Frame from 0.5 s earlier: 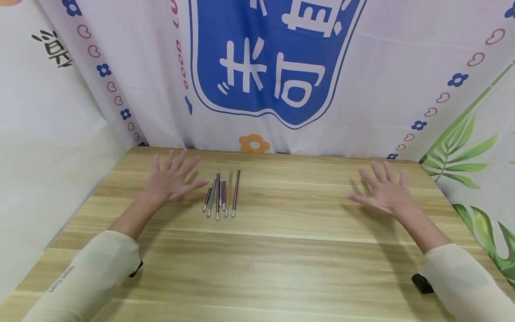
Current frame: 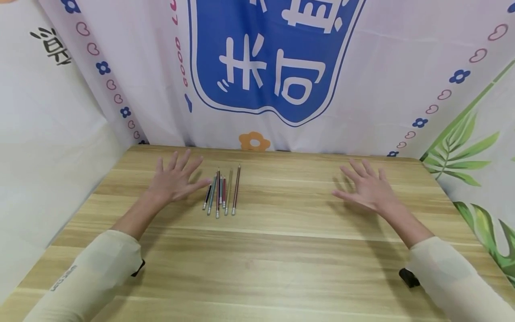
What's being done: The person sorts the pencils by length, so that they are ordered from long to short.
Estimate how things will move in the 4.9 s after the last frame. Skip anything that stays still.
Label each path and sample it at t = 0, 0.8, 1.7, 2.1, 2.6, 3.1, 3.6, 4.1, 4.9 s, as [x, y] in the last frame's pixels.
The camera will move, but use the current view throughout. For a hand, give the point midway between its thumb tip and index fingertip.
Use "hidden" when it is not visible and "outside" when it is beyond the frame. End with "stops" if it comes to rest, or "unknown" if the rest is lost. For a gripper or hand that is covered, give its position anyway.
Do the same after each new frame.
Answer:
red and black striped pencil: [237, 190] [237, 190] [237, 190] [237, 190] [236, 190] [243, 188] [248, 187] [256, 185] [289, 184]
left hand: [199, 169] [206, 174] [205, 174] [207, 175] [207, 180] [209, 181] [210, 186] stops
right hand: [331, 179] [298, 177] [260, 181] [241, 181] [231, 179] [235, 182] [239, 182] [247, 181] [279, 173]

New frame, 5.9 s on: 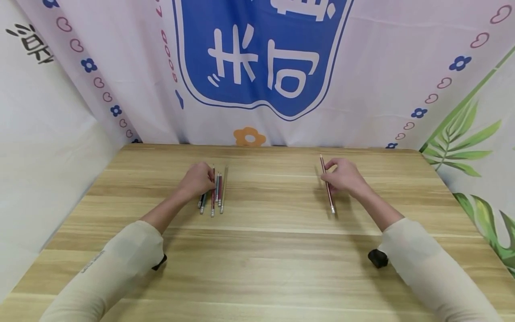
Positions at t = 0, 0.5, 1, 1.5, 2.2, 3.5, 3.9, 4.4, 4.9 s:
red and black striped pencil: [327, 184] [341, 184] [347, 187] [350, 188] [356, 193] stops
red and black striped pencil: [213, 191] [214, 191] [214, 190] [214, 187] [213, 187] [223, 176] [235, 175] [250, 174] [262, 176]
left hand: [207, 187] [206, 187] [206, 184] [205, 180] [208, 180] [218, 172] [231, 168] [246, 169] [258, 168]
right hand: [316, 173] [329, 175] [335, 176] [339, 178] [344, 183] stops

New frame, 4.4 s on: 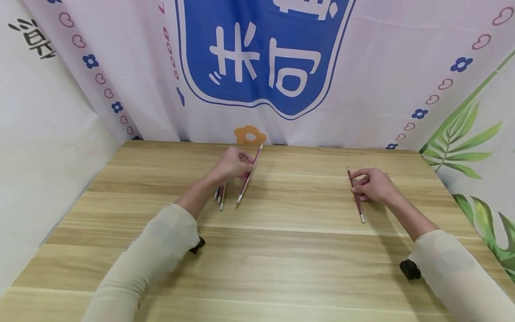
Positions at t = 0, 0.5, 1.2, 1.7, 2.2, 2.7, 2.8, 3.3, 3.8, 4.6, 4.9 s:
red and black striped pencil: [250, 173] [263, 174] [275, 177] [291, 183] [303, 185] [313, 188] [316, 189] [326, 192] [335, 192] [342, 192] [343, 192]
left hand: [246, 168] [259, 167] [274, 169] [289, 175] [300, 178] [310, 182] [312, 182] [322, 185] [331, 184] [337, 183] [338, 183]

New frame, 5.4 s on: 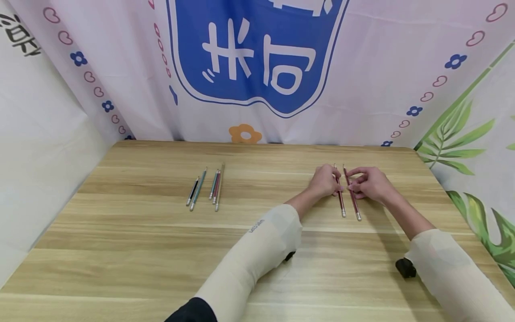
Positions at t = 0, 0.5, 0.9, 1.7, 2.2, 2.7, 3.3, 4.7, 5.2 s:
left hand: [334, 183] [335, 183] [335, 184] [332, 185] [317, 184] [293, 183] [261, 178] [211, 171] [201, 171]
right hand: [340, 181] [341, 181] [341, 182] [341, 182] [339, 182] [340, 182] [339, 178] [283, 180] [264, 180]

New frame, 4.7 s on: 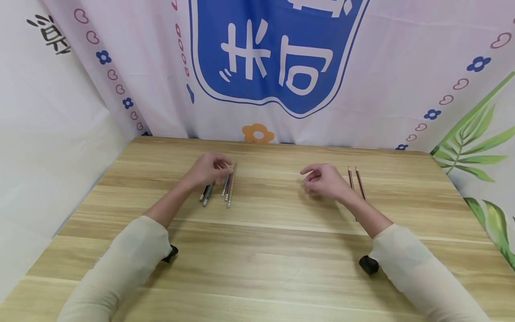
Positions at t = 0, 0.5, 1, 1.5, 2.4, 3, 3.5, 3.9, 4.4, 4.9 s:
yellow pencil: [232, 185] [232, 185] [232, 185] [232, 185] [231, 185] [239, 186] [251, 183] [260, 183] [275, 183] [292, 182]
left hand: [225, 168] [215, 168] [207, 167] [206, 172] stops
right hand: [295, 179] [276, 179] [258, 179] [239, 177] [227, 172] [230, 177] [241, 177] [248, 176] [264, 173] [278, 168]

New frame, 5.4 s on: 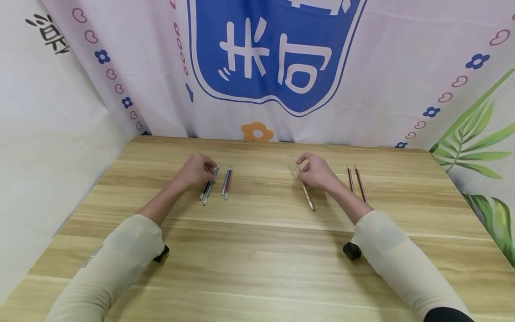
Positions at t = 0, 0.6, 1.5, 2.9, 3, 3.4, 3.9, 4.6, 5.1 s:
yellow pencil: [304, 185] [318, 184] [338, 188] stops
teal pencil: [212, 185] [212, 185] [215, 187] [216, 181] [216, 181] [219, 176] [231, 174] [242, 173] [245, 174]
left hand: [208, 173] [210, 173] [213, 174] [214, 171] [214, 170] [218, 165] [230, 164] [239, 161] [243, 162]
right hand: [292, 170] [306, 173] [326, 179] stops

